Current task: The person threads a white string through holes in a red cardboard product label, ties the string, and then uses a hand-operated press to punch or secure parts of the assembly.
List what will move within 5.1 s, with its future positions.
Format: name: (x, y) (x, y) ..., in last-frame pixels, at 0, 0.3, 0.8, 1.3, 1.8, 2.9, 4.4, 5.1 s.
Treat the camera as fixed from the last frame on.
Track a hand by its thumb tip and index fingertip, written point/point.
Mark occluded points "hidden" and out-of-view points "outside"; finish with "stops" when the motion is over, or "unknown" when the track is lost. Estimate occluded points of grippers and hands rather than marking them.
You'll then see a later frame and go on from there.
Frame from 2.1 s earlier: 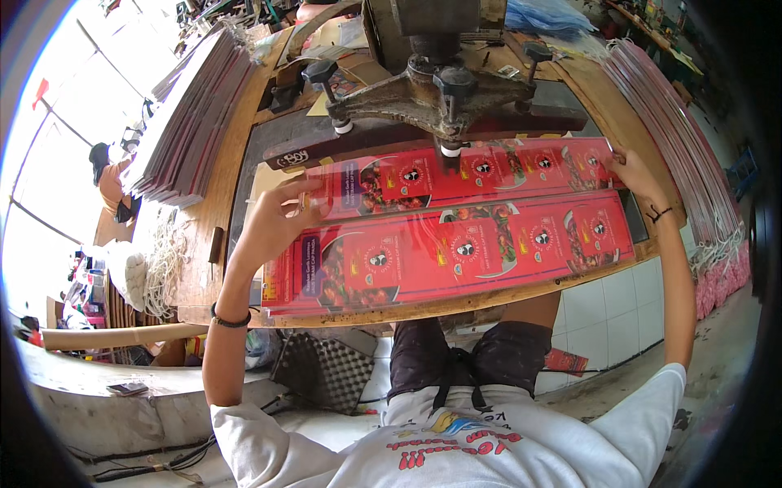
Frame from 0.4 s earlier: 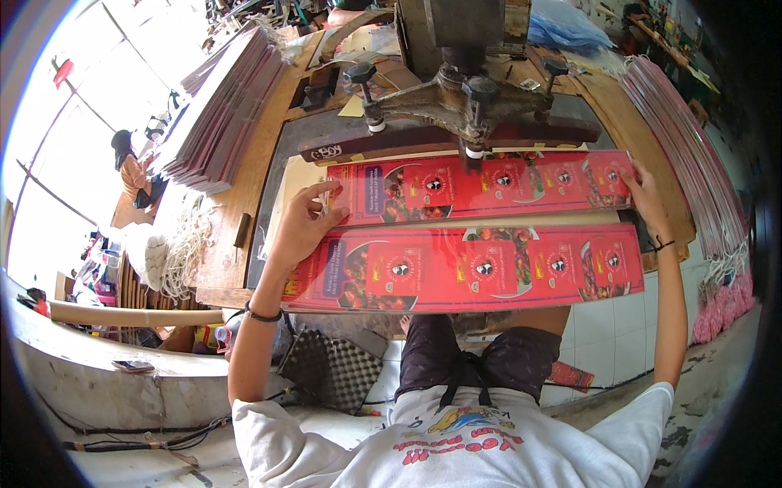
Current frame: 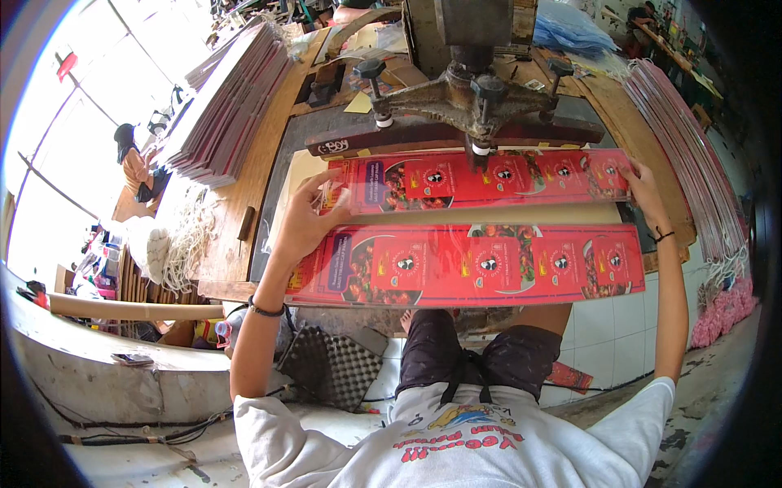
bunch of red grey-backed display strips with tied cords: (479, 181) (486, 187) (505, 243) (511, 224) (498, 197) (481, 191) (443, 188) (443, 188)
left hand: (351, 211)/(335, 173) (329, 212)/(341, 179) (297, 262)/(295, 233) (311, 237)/(301, 224) (296, 202)/(290, 182) (310, 215)/(301, 177) (458, 347)/(443, 323) (446, 330)/(439, 318)
right hand: (621, 165)/(619, 161) (636, 177)/(631, 178) (685, 271)/(684, 240) (666, 235)/(676, 199) (650, 209)/(653, 195) (637, 215)/(645, 182) (528, 328)/(558, 307) (464, 358)/(459, 347)

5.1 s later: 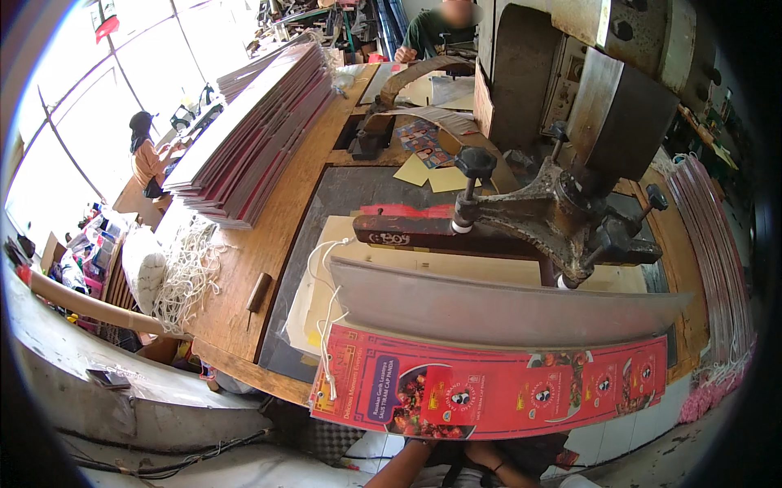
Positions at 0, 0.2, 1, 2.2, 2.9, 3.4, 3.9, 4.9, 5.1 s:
left hand: (453, 414)/(448, 401) (454, 413)/(449, 400) (457, 407)/(452, 395) (455, 395)/(450, 385) (457, 398)/(452, 389) (455, 396)/(450, 387) (231, 399)/(252, 402) (192, 291)/(191, 286) (214, 301)/(214, 295)
right hand: (463, 439)/(460, 427) (460, 453)/(461, 444) (461, 484)/(458, 476) outside/(465, 486) (567, 434)/(532, 434) (571, 417)/(545, 410) (555, 435)/(575, 418) (567, 432)/(573, 414) (567, 433)/(573, 415)

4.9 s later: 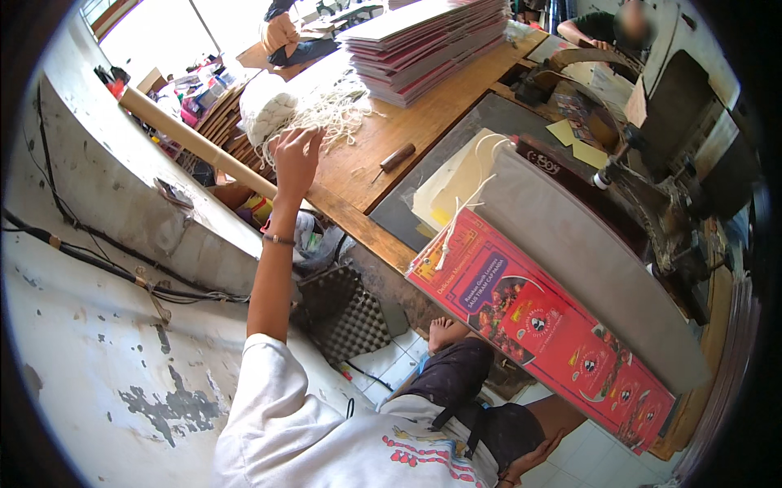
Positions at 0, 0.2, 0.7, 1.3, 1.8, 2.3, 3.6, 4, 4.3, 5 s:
short white string: hidden hidden (409, 247) (466, 358) (527, 417) (510, 419) (476, 394) (469, 396) (483, 395) (494, 382)
left hand: (323, 133)/(321, 129) (348, 147)/(348, 143) (426, 277)/(436, 268) (477, 397)/(481, 392) (424, 370)/(429, 325) (445, 276)/(453, 244) (447, 399)/(443, 405) (430, 327)/(439, 341) (372, 307)/(383, 300) (497, 395)/(491, 361)
right hand: (549, 442)/(561, 430) (549, 442)/(561, 430) (548, 440)/(561, 431) (488, 402)/(463, 382) (561, 407)/(553, 406) (544, 409)/(535, 411) (475, 417)/(468, 426) (477, 416)/(477, 431) (505, 410)/(494, 427) (503, 401)/(491, 414)

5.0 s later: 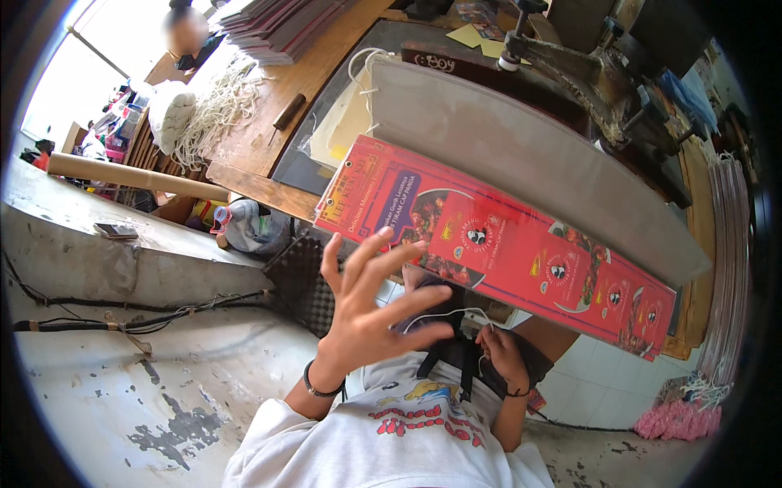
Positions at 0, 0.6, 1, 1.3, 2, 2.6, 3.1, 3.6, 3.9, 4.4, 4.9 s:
single red printed display strip with eyelets: (513, 246) (513, 246) (513, 246) (513, 246) (513, 246) (513, 246) (513, 246) (513, 246) (513, 246) (494, 241) (524, 294)
short white string: (470, 311) (471, 310) (472, 326) (472, 340) (469, 354) (469, 343) (470, 333) (470, 341) (546, 349) (574, 363) (446, 317)
left hand: (451, 328)/(433, 291) (494, 418)/(520, 398) (458, 362)/(458, 345) (409, 331)/(410, 334) (445, 317)/(444, 288) (451, 337)/(462, 327) (390, 308)/(392, 308) (365, 289)/(360, 292) (332, 262)/(317, 249) (336, 230)/(336, 244) (381, 299)/(391, 298)
right hand: (486, 328)/(478, 344) (485, 328)/(478, 336) (449, 363)/(445, 361) (513, 348)/(503, 356) (471, 367)/(464, 370) (459, 337)/(452, 343) (539, 347)/(525, 349) (581, 387)/(575, 376) (612, 429)/(622, 417) (549, 349)/(540, 342) (408, 252)/(396, 243)

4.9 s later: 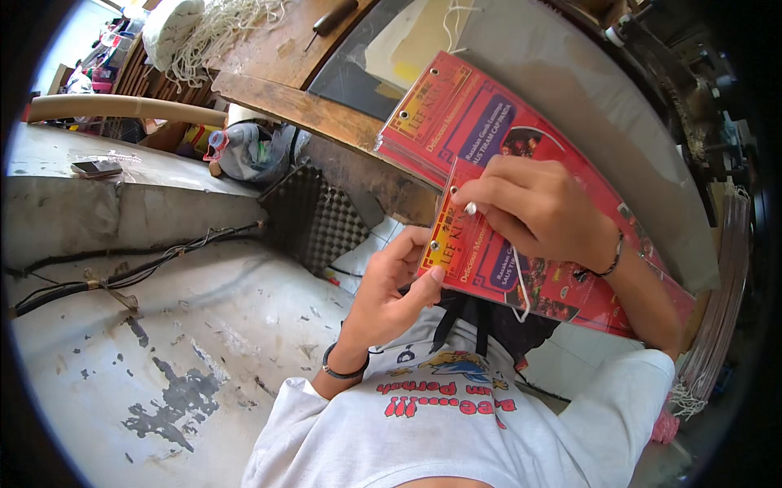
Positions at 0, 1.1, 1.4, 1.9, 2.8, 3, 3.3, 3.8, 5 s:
single red printed display strip with eyelets: (568, 268) (553, 278) (556, 275) (552, 276) (556, 268) stops
short white string: (523, 293) (523, 279) (521, 279) (519, 273) (517, 269) (518, 268) stops
left hand: (440, 260)/(449, 259) (382, 261)/(400, 259) outside (408, 431)/(393, 411) (453, 209)/(432, 181) (460, 195)/(458, 172) (456, 197)/(454, 177) (461, 199)/(460, 178) (461, 187)/(455, 177)
right hand: (484, 208)/(475, 197) (485, 217)/(477, 204) (485, 214)/(478, 202) (489, 199)/(486, 183) (494, 196)/(482, 179) (492, 197)/(483, 179) (492, 198)/(484, 175) (483, 191)/(489, 178) (483, 189)/(481, 172)

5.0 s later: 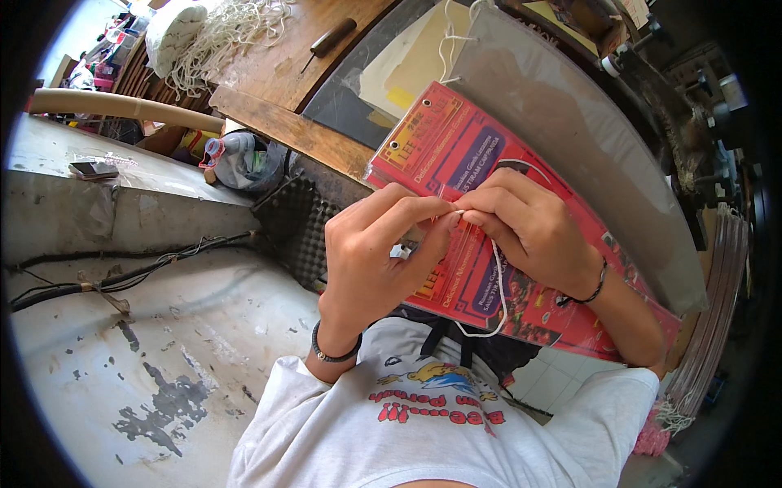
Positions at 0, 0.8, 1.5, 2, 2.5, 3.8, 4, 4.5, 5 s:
single red printed display strip with eyelets: (544, 293) (543, 294) (548, 287) (544, 287) (538, 287) (533, 321) (534, 321) (532, 319) (540, 316)
short white string: (502, 293) (503, 294) (507, 278) (501, 278) (491, 289) (498, 345) (498, 346) (498, 339) (497, 325)
left hand: (447, 217)/(442, 208) (444, 214)/(447, 197) (446, 207)/(444, 196) (446, 210)/(447, 191) (407, 226)/(416, 216) (451, 296)/(462, 252) (453, 293)/(464, 250) (434, 267)/(462, 252) (431, 248)/(440, 242)
right hand: (468, 220)/(467, 203) (471, 210)/(475, 201) (469, 234)/(475, 191) (474, 201)/(479, 186) (469, 219)/(469, 202) (489, 282)/(480, 262) (487, 280)/(476, 259) (492, 283)/(474, 261) (489, 268)/(473, 245)

